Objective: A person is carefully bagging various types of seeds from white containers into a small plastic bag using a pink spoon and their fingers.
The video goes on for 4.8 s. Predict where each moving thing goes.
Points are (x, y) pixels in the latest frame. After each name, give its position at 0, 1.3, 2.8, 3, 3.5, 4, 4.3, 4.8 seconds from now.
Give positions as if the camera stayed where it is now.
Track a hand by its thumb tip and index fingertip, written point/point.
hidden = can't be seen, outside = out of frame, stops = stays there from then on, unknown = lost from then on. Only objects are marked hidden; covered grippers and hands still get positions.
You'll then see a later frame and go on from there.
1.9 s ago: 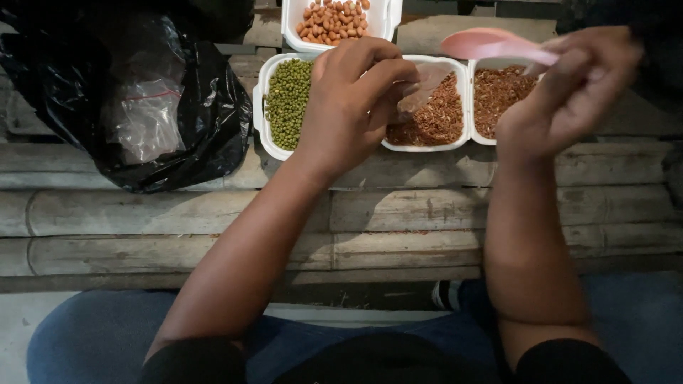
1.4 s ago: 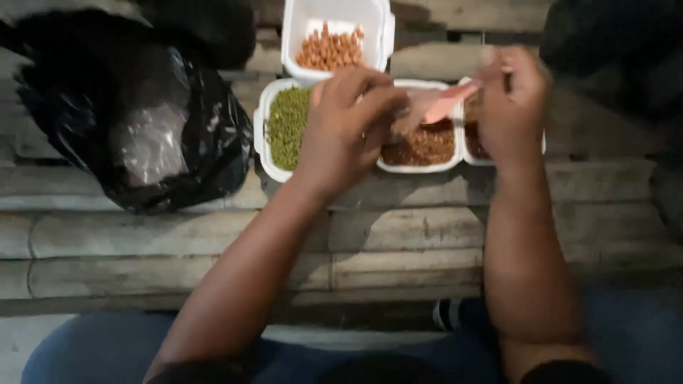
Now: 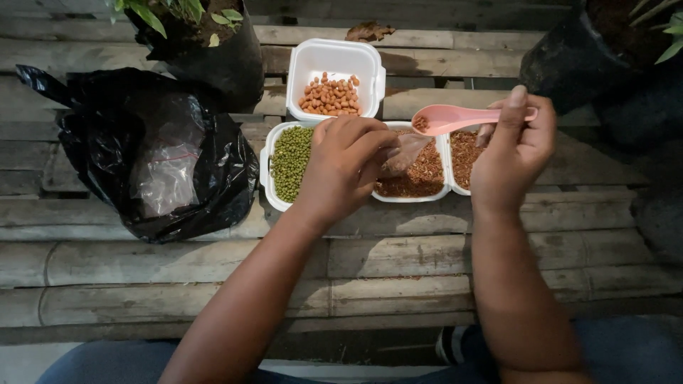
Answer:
pink plastic spoon: (465, 116) (463, 117) (443, 129) (445, 130) (473, 114) (439, 125) (450, 130) (439, 135)
right hand: (523, 95)/(501, 109) (508, 100)/(500, 109) (477, 131)/(474, 127) (476, 138)/(473, 131) (509, 88)/(501, 101) (454, 105)/(460, 113) (470, 98)/(471, 118) (449, 105)/(449, 124)

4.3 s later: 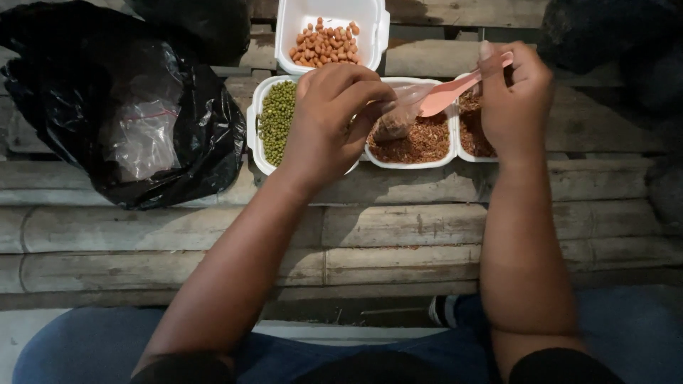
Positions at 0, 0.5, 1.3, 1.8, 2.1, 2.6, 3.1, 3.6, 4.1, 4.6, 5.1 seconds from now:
pink plastic spoon: (461, 85) (448, 91) (491, 70) (465, 83) (459, 85) (443, 74) (459, 79) (485, 64) (469, 71) (460, 79) (440, 75)
right hand: (486, 46)/(486, 72) (462, 55)/(460, 78) (550, 38)/(534, 58) (518, 71)/(509, 80) (501, 95)/(499, 89) (467, 52)/(467, 63) (488, 42)/(481, 63) (545, 33)/(526, 56) (521, 50)/(514, 59) (508, 86)/(499, 78) (462, 58)/(461, 61)

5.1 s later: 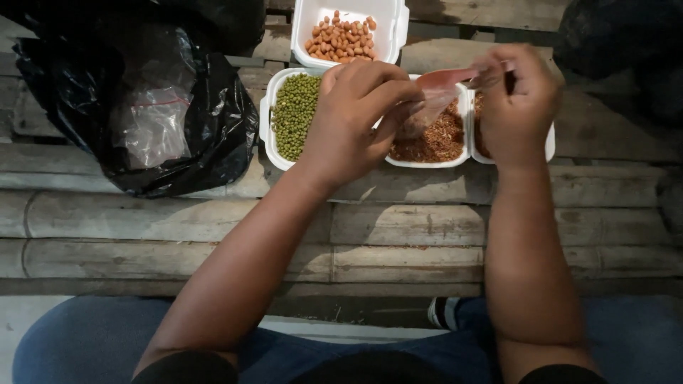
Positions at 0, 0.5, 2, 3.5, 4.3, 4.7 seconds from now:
pink plastic spoon: (460, 75) (460, 85) (490, 76) (515, 77) (483, 87) (523, 63)
right hand: (485, 58)/(481, 62) (475, 55)/(472, 77) (551, 71)/(538, 74) (561, 34)/(547, 64) (526, 87)/(518, 88) (592, 64)/(582, 70)

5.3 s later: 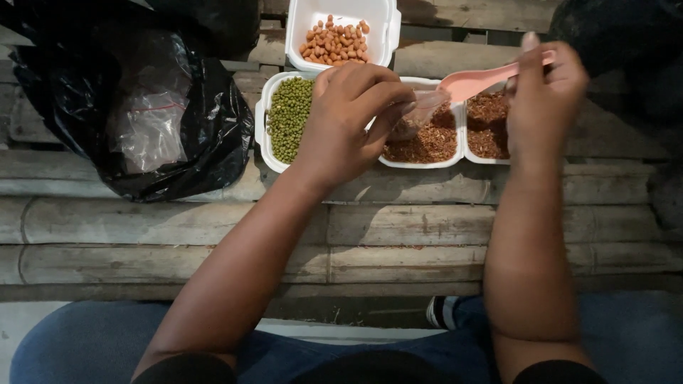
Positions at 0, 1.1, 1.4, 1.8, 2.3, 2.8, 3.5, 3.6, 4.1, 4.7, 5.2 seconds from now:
pink plastic spoon: (491, 78) (480, 84) (517, 62) (463, 85) (502, 68) (481, 77) (506, 66) (497, 75) (502, 76) (488, 75) (472, 87)
left hand: (404, 108)/(408, 94) (400, 108)/(409, 94) (407, 107)/(408, 96) (404, 106)/(408, 97) (400, 111)/(410, 95) (385, 114)/(410, 93) (404, 107)/(410, 95) (398, 107)/(408, 97) (399, 108)/(409, 94) (394, 110)/(411, 93) (402, 109)/(407, 97)
right hand: (530, 39)/(523, 56) (527, 92)/(523, 96) (575, 49)/(569, 56) (486, 52)/(487, 68) (560, 33)/(543, 62) (533, 52)/(525, 65) (574, 44)/(561, 55) (542, 36)/(538, 56) (552, 32)/(544, 60) (547, 46)/(533, 68) (516, 88)/(509, 86)

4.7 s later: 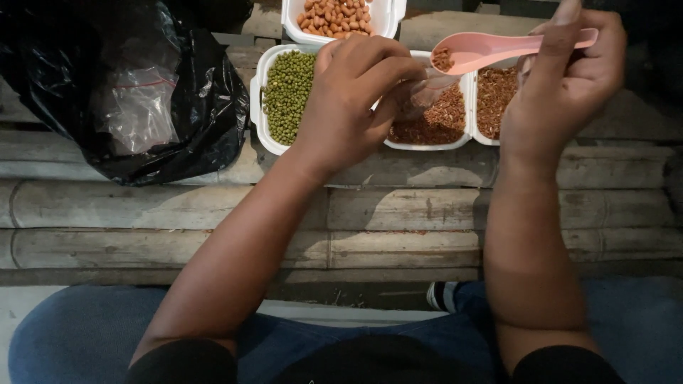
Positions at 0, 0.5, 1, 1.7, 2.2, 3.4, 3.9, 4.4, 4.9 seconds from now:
pink plastic spoon: (504, 47) (486, 59) (518, 42) (499, 55) (524, 43) (521, 43) (476, 64) (517, 45) (501, 50)
right hand: (573, 11)/(555, 39) (538, 59)/(528, 57) (586, 11)/(572, 30) (546, 6)/(540, 32) outside/(574, 39) (582, 3)/(567, 25) (514, 15)/(503, 43) outside/(551, 39) (576, 3)/(536, 35)

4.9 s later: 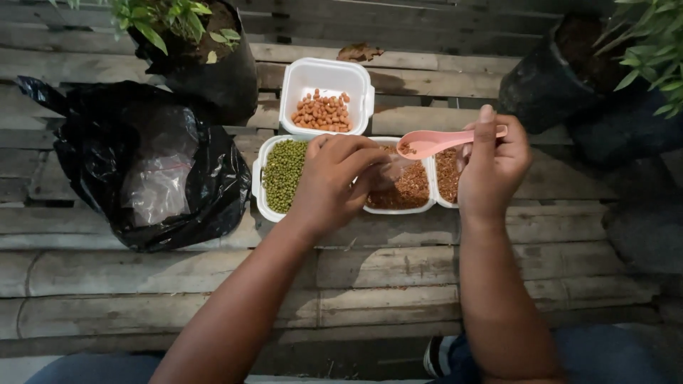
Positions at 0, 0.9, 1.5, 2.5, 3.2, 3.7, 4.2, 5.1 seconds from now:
pink plastic spoon: (446, 140) (428, 148) (463, 142) (449, 139) (450, 144) (435, 140) (458, 135) (424, 153)
right hand: (491, 110)/(469, 130) (455, 160)/(453, 157) (491, 109)/(489, 129) (493, 115)/(478, 134) (493, 146)/(485, 150) (453, 118)/(449, 129) (485, 107)/(480, 128) (445, 165)/(449, 158)

